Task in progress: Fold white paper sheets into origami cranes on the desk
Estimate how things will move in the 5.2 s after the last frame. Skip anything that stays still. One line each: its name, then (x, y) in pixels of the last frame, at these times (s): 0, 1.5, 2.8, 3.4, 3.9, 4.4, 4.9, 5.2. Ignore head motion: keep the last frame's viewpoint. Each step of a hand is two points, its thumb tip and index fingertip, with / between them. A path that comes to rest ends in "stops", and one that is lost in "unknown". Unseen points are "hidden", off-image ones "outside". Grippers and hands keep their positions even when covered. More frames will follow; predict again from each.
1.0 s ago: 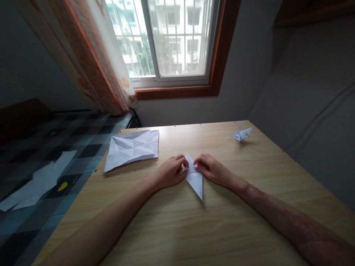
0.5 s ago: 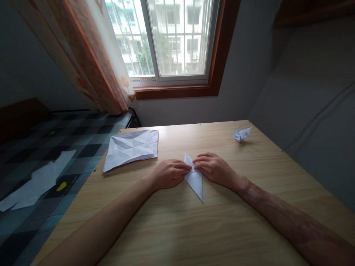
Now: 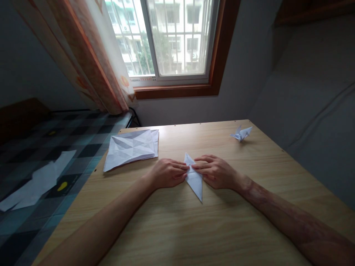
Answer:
partly folded white origami paper: (193, 177) (192, 174) (192, 166) (191, 167) (190, 167) (186, 165) stops
left hand: (186, 175)/(190, 175) (186, 178)/(191, 178) (180, 169)/(189, 169) (197, 178)/(189, 170) (192, 174)/(187, 169) (184, 165)/(180, 163) (178, 161)/(176, 160) (183, 163)/(179, 163)
right hand: (203, 174)/(192, 173) (201, 170)/(190, 163) (203, 160)/(202, 160) (202, 163)/(202, 167) (202, 175)/(189, 165) (197, 190)/(184, 172) (194, 187)/(188, 172) (195, 192)/(183, 172)

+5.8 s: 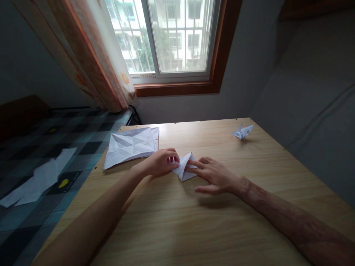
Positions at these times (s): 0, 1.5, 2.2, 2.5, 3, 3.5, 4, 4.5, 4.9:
left hand: (179, 166)/(179, 165) (175, 151)/(180, 150) (178, 156)/(175, 154) (182, 155)/(178, 154) (182, 157)/(177, 154) (173, 149)/(175, 150) (184, 151)/(181, 152) (185, 164)/(185, 153) (179, 155)/(181, 147)
right hand: (195, 192)/(184, 171) (189, 189)/(181, 166) (193, 173)/(191, 174) (194, 172)/(188, 170) (194, 173)/(185, 170) (193, 174)/(188, 174) (196, 169)/(193, 157) (200, 157)/(196, 160) (195, 168)/(188, 163)

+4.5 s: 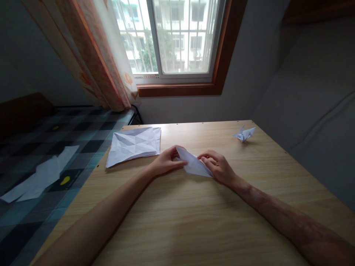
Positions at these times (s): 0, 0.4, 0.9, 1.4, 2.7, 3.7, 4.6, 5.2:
partly folded white origami paper: (193, 163) (189, 164) (189, 164) (191, 164) (191, 177) stops
left hand: (187, 164)/(187, 153) (180, 155)/(182, 147) (183, 163)/(187, 162) (188, 166)/(191, 152) (187, 158)/(186, 157) (184, 154)/(185, 154) (190, 155)/(190, 158) (187, 153)/(189, 155)
right hand: (202, 158)/(198, 161) (197, 168)/(190, 164) (198, 171)/(190, 169) (199, 174)/(193, 171) (195, 176)/(190, 170) (194, 177)/(184, 175) stops

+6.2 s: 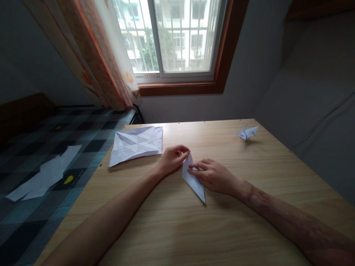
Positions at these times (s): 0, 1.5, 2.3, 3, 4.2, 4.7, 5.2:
partly folded white origami paper: (192, 178) (193, 178) (192, 172) (195, 170) (196, 166) stops
left hand: (190, 153)/(190, 153) (188, 148)/(187, 155) (187, 153)/(187, 151) (191, 165)/(199, 155) (192, 164)/(195, 151) (191, 163)/(195, 152) (189, 161)/(192, 154)
right hand: (197, 176)/(187, 173) (197, 177)/(187, 173) (198, 178)/(190, 174) (199, 181)/(192, 175) (201, 190)/(198, 194) (199, 178)/(192, 176) (200, 174)/(193, 162)

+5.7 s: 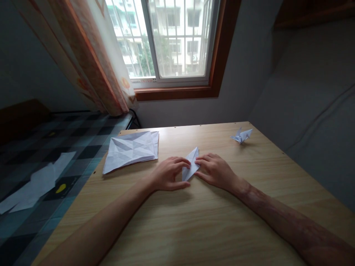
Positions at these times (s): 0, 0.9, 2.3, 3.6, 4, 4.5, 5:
left hand: (190, 186)/(194, 171) (181, 170)/(187, 169) (188, 168)/(195, 168) (187, 178)/(190, 172) (187, 176)/(190, 177) (187, 173)/(192, 172) (188, 179)/(191, 173)
right hand: (195, 174)/(194, 164) (199, 168)/(196, 164) (201, 163)/(196, 163) (196, 176)/(194, 173) (196, 174)/(195, 176) (198, 169)/(193, 171) (197, 173)/(194, 174)

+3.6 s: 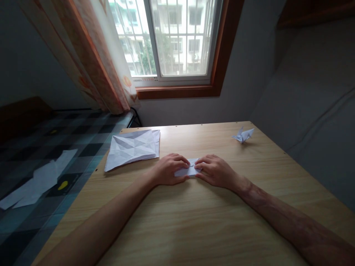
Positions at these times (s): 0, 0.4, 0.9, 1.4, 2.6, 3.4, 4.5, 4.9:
left hand: (188, 176)/(190, 171) (188, 174)/(191, 175) (188, 171)/(193, 171) (189, 177)/(192, 172) (180, 173)/(191, 171) (189, 163)/(189, 165) (190, 169)/(191, 170) (190, 171)/(194, 172)
right hand: (197, 175)/(195, 171) (197, 173)/(196, 175) (199, 168)/(194, 169) (198, 171)/(195, 173) (197, 176)/(191, 169) (199, 161)/(198, 162) (198, 168)/(199, 170) (200, 167)/(198, 169)

